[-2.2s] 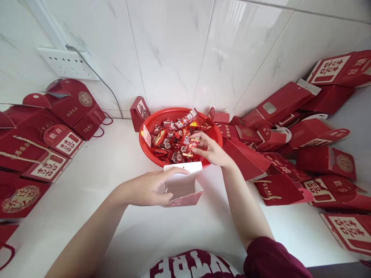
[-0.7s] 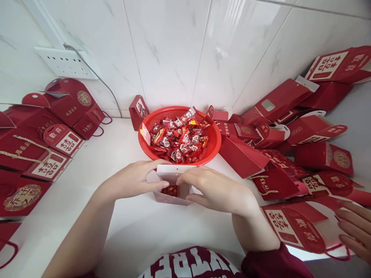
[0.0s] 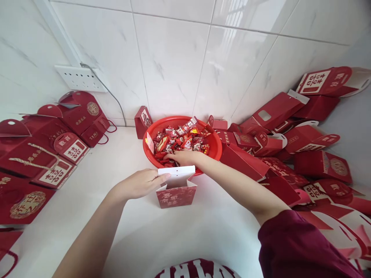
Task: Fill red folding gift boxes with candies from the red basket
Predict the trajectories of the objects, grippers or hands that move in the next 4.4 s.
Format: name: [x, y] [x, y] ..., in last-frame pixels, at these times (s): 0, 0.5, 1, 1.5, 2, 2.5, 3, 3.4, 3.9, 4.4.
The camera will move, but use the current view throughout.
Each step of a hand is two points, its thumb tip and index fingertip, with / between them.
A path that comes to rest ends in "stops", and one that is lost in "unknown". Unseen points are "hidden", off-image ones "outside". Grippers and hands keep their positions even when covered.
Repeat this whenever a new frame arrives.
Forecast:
small red floral gift box: [176, 189] [175, 189] [176, 188] [178, 190] [185, 202] [182, 198] [183, 194] [183, 193] [184, 201] [181, 197]
red wrapped candy: hidden hidden hidden [197, 151] [205, 156] [187, 196] hidden hidden hidden hidden
red and white wrapped candy: hidden hidden hidden hidden hidden hidden hidden [171, 150] [198, 189] hidden
left hand: [170, 174]/[164, 186] [170, 175]/[162, 188] [171, 175]/[164, 188] [172, 180]/[178, 178] [182, 222]/[186, 195] [180, 221]/[186, 188] [180, 217]/[185, 188] [180, 216]/[183, 187] [183, 224]/[193, 191] [181, 196]/[186, 173]
right hand: [175, 169]/[164, 160] [190, 154]/[188, 150] [189, 153]/[192, 148] [189, 154]/[193, 153] [204, 165]/[197, 160] [189, 204]/[182, 197] [183, 153]/[176, 159] [177, 153]/[171, 152] [200, 193]/[191, 189] [196, 190]/[186, 180]

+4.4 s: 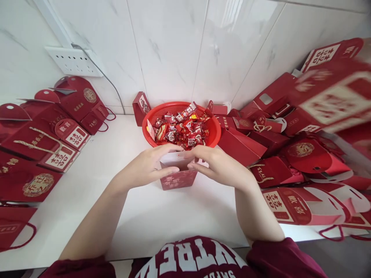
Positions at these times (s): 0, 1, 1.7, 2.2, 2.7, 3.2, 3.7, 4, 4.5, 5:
small red floral gift box: [178, 172] [147, 164] [125, 108] [126, 106] stops
red gift box with window: [241, 147] [241, 147] [241, 147] [241, 147] [241, 147] [236, 145] [201, 196] [181, 182] [190, 180] [191, 186]
left hand: [178, 171]/[182, 152] [131, 163]/[136, 158] [114, 110]/[108, 103] unknown
right hand: [192, 166]/[182, 158] [186, 184]/[176, 172] [189, 179]/[180, 173] [191, 175]/[184, 167] [229, 165]/[223, 158] [238, 139]/[245, 131] [218, 186]/[211, 178] [188, 165]/[178, 158] [197, 163]/[192, 162] [194, 172]/[201, 182]

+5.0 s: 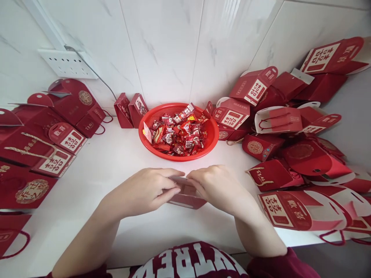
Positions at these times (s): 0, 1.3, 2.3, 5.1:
red gift box with window: [187, 193] [180, 178] [177, 178] [184, 183]
red and white snack packet: hidden hidden [184, 138] [192, 182]
left hand: [178, 186]/[182, 194] [162, 173]/[187, 169] [178, 142]/[174, 151] [173, 176]/[189, 175]
right hand: [191, 178]/[197, 189] [196, 134]/[190, 136] [191, 127]/[191, 134] [187, 189]/[193, 185]

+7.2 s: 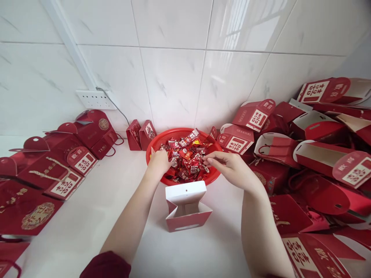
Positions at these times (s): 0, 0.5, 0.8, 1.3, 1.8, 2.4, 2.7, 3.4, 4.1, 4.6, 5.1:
red gift box with window: [187, 208] [187, 208] [187, 208] [187, 208] [187, 208] [187, 208] [187, 208] [195, 219] [196, 219] [200, 229] [198, 225]
red and white snack packet: hidden [178, 150] [185, 151] hidden hidden hidden hidden hidden hidden hidden hidden
shiny red candy packet: hidden hidden hidden hidden hidden hidden [192, 164] [215, 198] [193, 215] hidden hidden
left hand: [174, 162]/[172, 157] [181, 152]/[180, 150] [189, 159]/[189, 154] [178, 156]/[172, 136] [170, 175]/[176, 179] [173, 163]/[180, 162] [180, 156]/[184, 154] [189, 225]/[186, 211] [187, 231]/[193, 213] [187, 246]/[197, 223] [186, 245]/[196, 221]
right hand: [209, 158]/[203, 161] [197, 153]/[196, 158] [189, 156]/[188, 156] [198, 155]/[193, 157] [185, 183]/[188, 184] [177, 174]/[176, 175] [191, 157]/[187, 161] [215, 197]/[206, 187] [209, 170]/[205, 176] [189, 174]/[185, 177] [181, 182]/[177, 182]

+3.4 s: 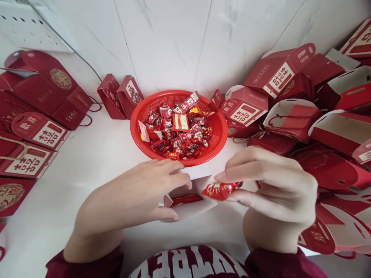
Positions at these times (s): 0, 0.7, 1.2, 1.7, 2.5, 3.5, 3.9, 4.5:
red gift box with window: [188, 198] [189, 199] [194, 210] [192, 208] [193, 206] [188, 195] [185, 193] [185, 211]
shiny red candy packet: [221, 189] [188, 203] hidden hidden hidden hidden hidden hidden
small red wrapped candy: hidden hidden hidden [170, 153] [194, 132] [190, 199] hidden hidden
left hand: [183, 216]/[180, 198] [181, 222]/[189, 201] [181, 239]/[194, 213] [179, 239]/[192, 211] [179, 230]/[196, 206] [179, 219]/[197, 153] [180, 191]/[186, 160] [181, 201]/[183, 181]
right hand: [227, 196]/[215, 183] [209, 148]/[203, 154] [183, 150]/[178, 153] [173, 160]/[168, 159] [192, 136]/[188, 135] [211, 216]/[204, 149] [203, 187]/[202, 159] [206, 197]/[195, 196]

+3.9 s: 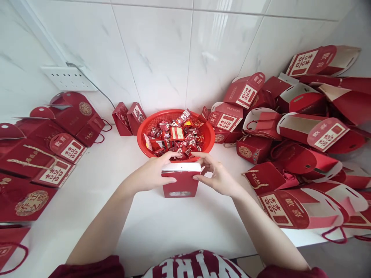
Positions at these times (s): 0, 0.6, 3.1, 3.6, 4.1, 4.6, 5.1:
red gift box with window: [181, 179] [180, 189] [116, 128] stops
red double-happiness box with cord handle: [296, 209] [296, 209] hidden [245, 168] [226, 144] stops
red gift box with cartoon couple: [348, 103] [348, 103] [348, 103] [348, 103] [348, 103] [348, 103] [358, 103]
left hand: [177, 179]/[181, 157] [178, 186]/[180, 174] [154, 172]/[159, 167] [168, 188]/[170, 187] [177, 194]/[184, 187] [180, 196]/[188, 181] [180, 195]/[188, 180]
right hand: [195, 176]/[192, 154] [197, 182]/[188, 181] unknown

